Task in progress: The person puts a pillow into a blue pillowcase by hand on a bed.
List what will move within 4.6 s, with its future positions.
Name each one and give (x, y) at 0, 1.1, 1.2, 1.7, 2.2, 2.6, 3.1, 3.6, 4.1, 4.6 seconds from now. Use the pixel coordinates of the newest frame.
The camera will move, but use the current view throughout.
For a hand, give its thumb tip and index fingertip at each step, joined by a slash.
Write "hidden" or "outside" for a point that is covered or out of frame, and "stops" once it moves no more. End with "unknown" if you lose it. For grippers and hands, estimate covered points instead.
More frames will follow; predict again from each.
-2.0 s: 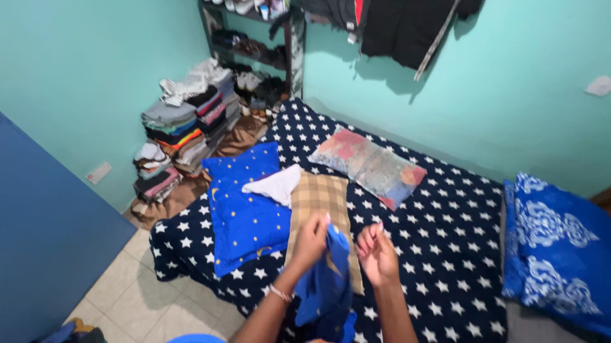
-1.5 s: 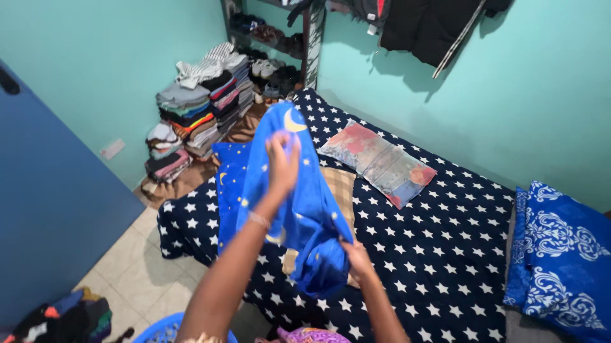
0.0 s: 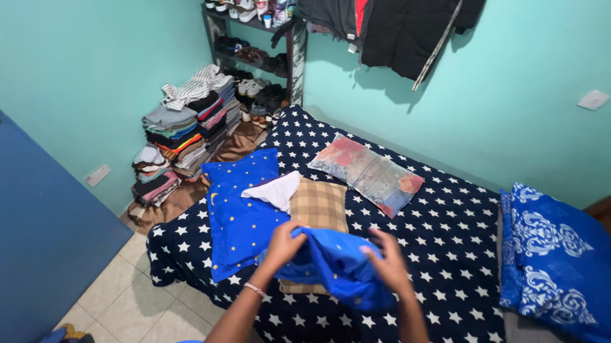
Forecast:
blue star-and-moon pillowcase: (336, 267) (300, 287) (306, 287) (311, 253) (329, 260) (323, 282) (307, 286) (341, 260) (324, 306) (325, 288)
left hand: (305, 233)/(306, 227) (313, 248)/(315, 243) (300, 250)/(303, 245) (275, 209)/(274, 199) (279, 273)/(287, 263) (282, 256)/(284, 249) (259, 301)/(258, 291) (289, 239)/(284, 233) (283, 282)/(285, 278) (283, 277)/(287, 268)
right hand: (366, 251)/(369, 237) (337, 262)/(334, 254) (348, 254)/(343, 251) (365, 247)/(356, 239) (378, 321)/(364, 306) (369, 276)/(363, 271) (369, 301)/(361, 301) (399, 265)/(404, 259) (363, 285)/(356, 278) (375, 270)/(370, 267)

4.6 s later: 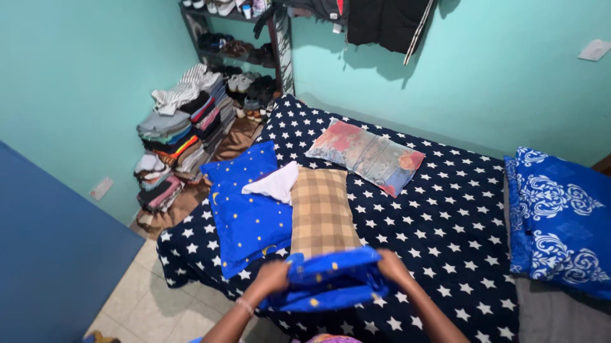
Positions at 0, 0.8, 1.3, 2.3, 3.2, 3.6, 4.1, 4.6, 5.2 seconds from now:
blue star-and-moon pillowcase: (329, 279) (328, 299) (320, 275) (331, 296) (325, 230) (321, 292) (328, 266) (325, 259) (322, 263)
left hand: (287, 273)/(290, 263) (285, 285)/(289, 275) (271, 267)/(274, 251) (285, 271)/(291, 259) (266, 249)/(260, 249) (274, 272)/(273, 264) (274, 272)/(273, 270) (270, 260)/(263, 254) (272, 265)/(264, 267)
right hand: (378, 257)/(372, 255) (361, 270)/(353, 265) (370, 265)/(363, 262) (365, 270)/(360, 264) (370, 259)/(384, 250) (360, 263)/(354, 261) (380, 259)/(386, 243) (374, 255)/(376, 237) (379, 262)/(384, 260)

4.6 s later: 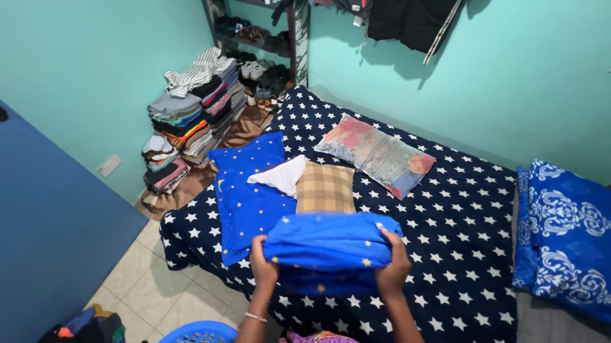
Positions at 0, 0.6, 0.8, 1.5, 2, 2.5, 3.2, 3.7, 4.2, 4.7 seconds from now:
blue star-and-moon pillowcase: (329, 250) (325, 253) (328, 262) (329, 282) (332, 292) (329, 282) (349, 262) (344, 292) (342, 302) (334, 297)
tan plaid pillow: (326, 193) (326, 193) (326, 193) (326, 193) (326, 193) (331, 194) (344, 208) hidden hidden hidden
left hand: (274, 247)/(267, 241) (275, 252)/(268, 254) (276, 251)/(271, 247) (280, 266)/(274, 263) (296, 273)/(291, 270) (297, 260)/(294, 257) (301, 243)/(311, 238) (284, 279)/(292, 278) (278, 276)/(286, 280) (262, 274)/(267, 274)
right hand: (379, 249)/(383, 231) (382, 255)/(388, 253) (384, 249)/(388, 244) (382, 280)/(384, 273) (372, 281)/(375, 274) (362, 258)/(369, 253) (400, 260)/(393, 250) (406, 282)/(397, 272) (404, 293)/(393, 294) (393, 288)/(385, 280)

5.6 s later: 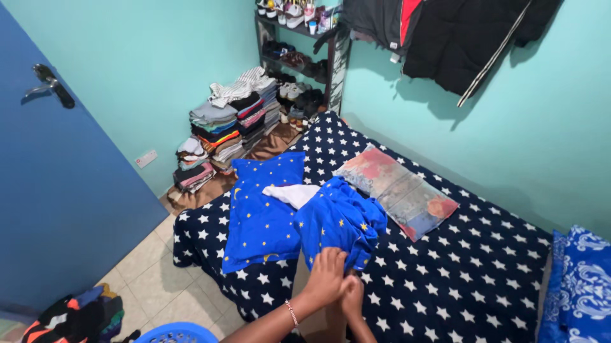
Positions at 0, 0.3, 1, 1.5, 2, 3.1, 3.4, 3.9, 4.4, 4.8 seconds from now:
blue star-and-moon pillowcase: (340, 224) (358, 221) (385, 163) (340, 161) (325, 160) (365, 202) (371, 200) (359, 202) (313, 180) (317, 214)
tan plaid pillow: (310, 281) (347, 316) (347, 263) (333, 248) (334, 254) (365, 289) (359, 283) (337, 275) (319, 257) (308, 280)
left hand: (356, 283)/(347, 255) (355, 303)/(350, 300) (340, 226)/(340, 220) (278, 223)/(279, 218) (319, 203)/(315, 188) (342, 274)/(342, 270) (316, 244)/(299, 225) (326, 227)/(328, 214) (315, 216)/(311, 211) (306, 264)/(303, 267)
right hand: (343, 276)/(342, 270) (368, 252)/(363, 247) (363, 225)/(363, 217) (385, 236)/(374, 232) (346, 245)/(342, 240) (411, 242)/(403, 237) (420, 243)/(410, 239) (390, 265)/(389, 266) (304, 274)/(320, 276) (315, 265)/(314, 271)

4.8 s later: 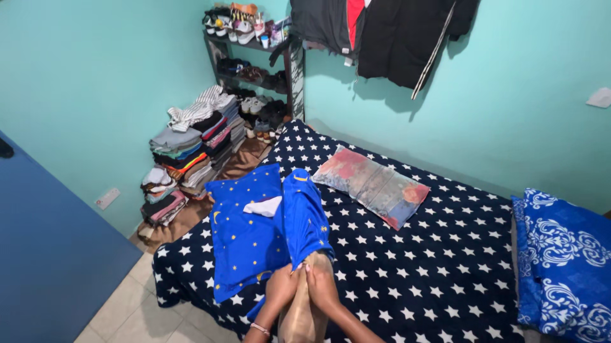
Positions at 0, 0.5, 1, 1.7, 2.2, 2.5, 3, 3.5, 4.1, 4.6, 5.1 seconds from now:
blue star-and-moon pillowcase: (304, 219) (302, 242) (309, 254) (321, 250) (324, 256) (343, 236) (338, 234) (331, 259) (315, 308) (332, 301) (323, 303)
tan plaid pillow: (305, 286) (308, 313) (315, 325) (313, 325) (322, 317) (329, 296) (318, 307) (316, 312) (322, 274) (355, 250) (350, 254)
left hand: (301, 270)/(298, 273) (298, 300)/(293, 298) (294, 300)/(295, 298) (300, 297)/(299, 277) (307, 285)/(308, 276) (312, 267)/(309, 259) (324, 242)/(325, 238) (293, 279)/(298, 262) (274, 272)/(283, 271) (294, 252)/(298, 258) (278, 257)/(281, 262)
right hand: (310, 269)/(309, 276) (323, 268)/(311, 265) (317, 278)/(309, 282) (310, 283)/(305, 286) (338, 298)/(336, 307) (337, 265)/(334, 272) (319, 275)/(325, 279) (346, 273)/(350, 265) (390, 269)/(390, 260) (369, 271)/(367, 263) (354, 298)/(357, 295)

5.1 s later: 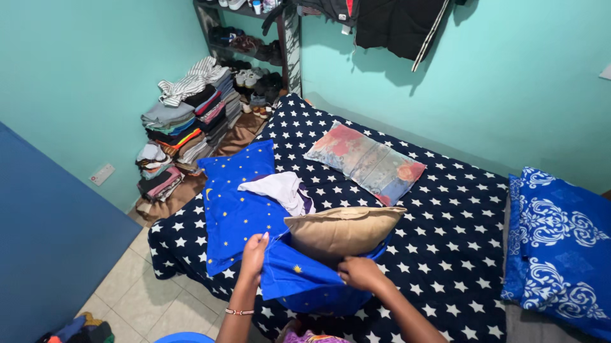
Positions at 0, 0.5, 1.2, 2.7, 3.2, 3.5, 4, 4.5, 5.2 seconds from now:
blue star-and-moon pillowcase: (310, 281) (299, 282) (320, 290) (310, 294) (314, 309) (314, 292) (323, 291) (332, 272) (328, 273)
tan plaid pillow: (339, 234) (334, 242) (338, 240) (343, 272) (324, 279) (324, 268) (322, 265) hidden hidden
left hand: (267, 237)/(270, 241) (253, 235)/(248, 238) (321, 250)/(323, 247) (285, 264)/(285, 267) (286, 289)/(267, 291) (277, 276)/(271, 275) (275, 272)/(273, 280) (275, 286)/(282, 265) (254, 223)/(262, 234)
right hand: (341, 277)/(344, 273) (329, 279)/(332, 274) (333, 253)/(326, 257) (371, 294)/(378, 295) (392, 290)/(400, 289) (384, 277)/(388, 274) (396, 246)/(384, 260) (408, 269)/(397, 253) (395, 274)/(397, 275)

